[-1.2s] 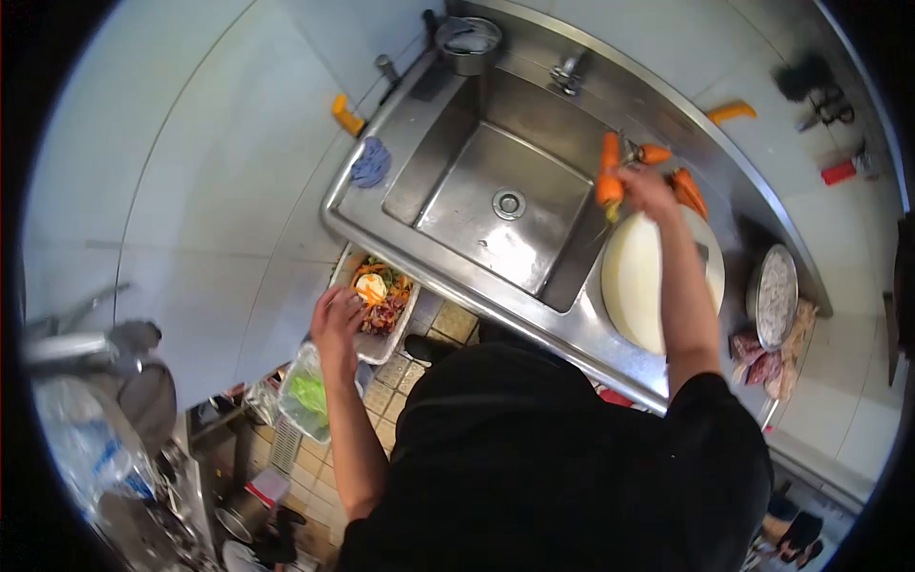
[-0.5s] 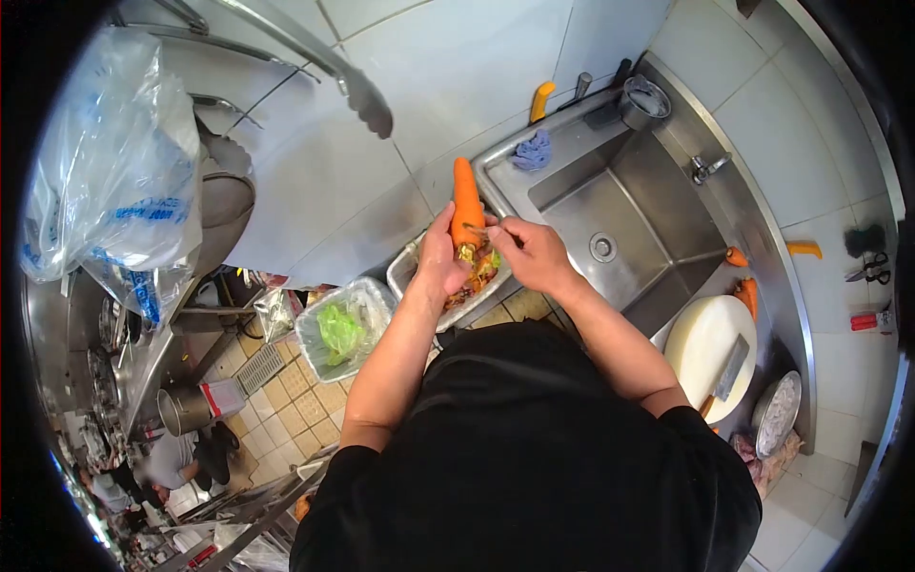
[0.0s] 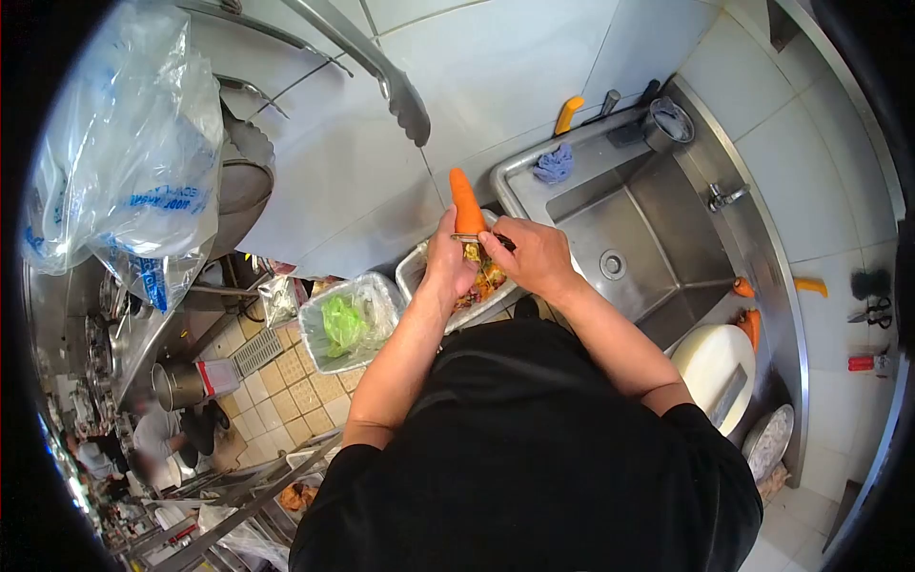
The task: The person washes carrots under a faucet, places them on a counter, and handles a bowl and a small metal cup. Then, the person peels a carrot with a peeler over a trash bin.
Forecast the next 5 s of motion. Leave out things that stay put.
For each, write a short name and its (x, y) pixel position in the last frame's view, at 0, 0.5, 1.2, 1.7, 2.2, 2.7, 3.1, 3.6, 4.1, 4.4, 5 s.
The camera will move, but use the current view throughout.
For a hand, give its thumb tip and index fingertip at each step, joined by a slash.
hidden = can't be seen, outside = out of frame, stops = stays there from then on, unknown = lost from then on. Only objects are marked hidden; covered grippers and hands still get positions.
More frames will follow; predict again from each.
large orange carrot: (465, 206) (452, 213) (436, 223) (431, 222) (419, 226) (418, 209) (421, 207) (433, 221) (412, 212) stops
small metal vegetable peeler: (478, 237) (488, 200) (462, 163) (445, 199) (453, 202) (432, 239) (446, 226) (453, 194) (433, 232) stops
left hand: (448, 207)/(474, 210) (439, 211)/(463, 219) (417, 222)/(442, 229) (414, 217)/(437, 227) (405, 215)/(430, 219) (408, 200)/(425, 211) (402, 207)/(426, 210) (416, 216)/(439, 219) (396, 210)/(424, 209) (395, 211)/(417, 211) (393, 212)/(418, 215)
right hand: (487, 239)/(498, 236) (495, 196)/(506, 205) (471, 166)/(488, 181) (452, 198)/(475, 210) (456, 199)/(477, 212) (437, 239)/(434, 245) (447, 225)/(463, 232) (452, 195)/(470, 205) (439, 227)/(456, 230) stops

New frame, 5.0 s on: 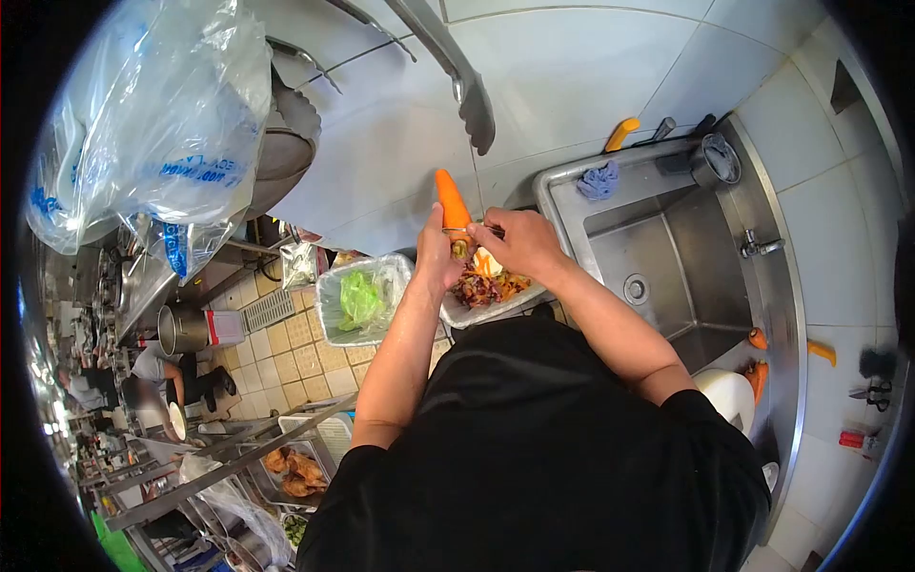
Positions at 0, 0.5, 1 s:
large orange carrot: (452, 203) (459, 208) (464, 222)
small metal vegetable peeler: (469, 230) (472, 235) (495, 188)
left hand: (433, 203)/(457, 211) (436, 201)/(464, 207) (447, 210)/(474, 219)
right hand: (476, 230)/(495, 234) (477, 234)/(495, 239) (504, 192)/(521, 207)

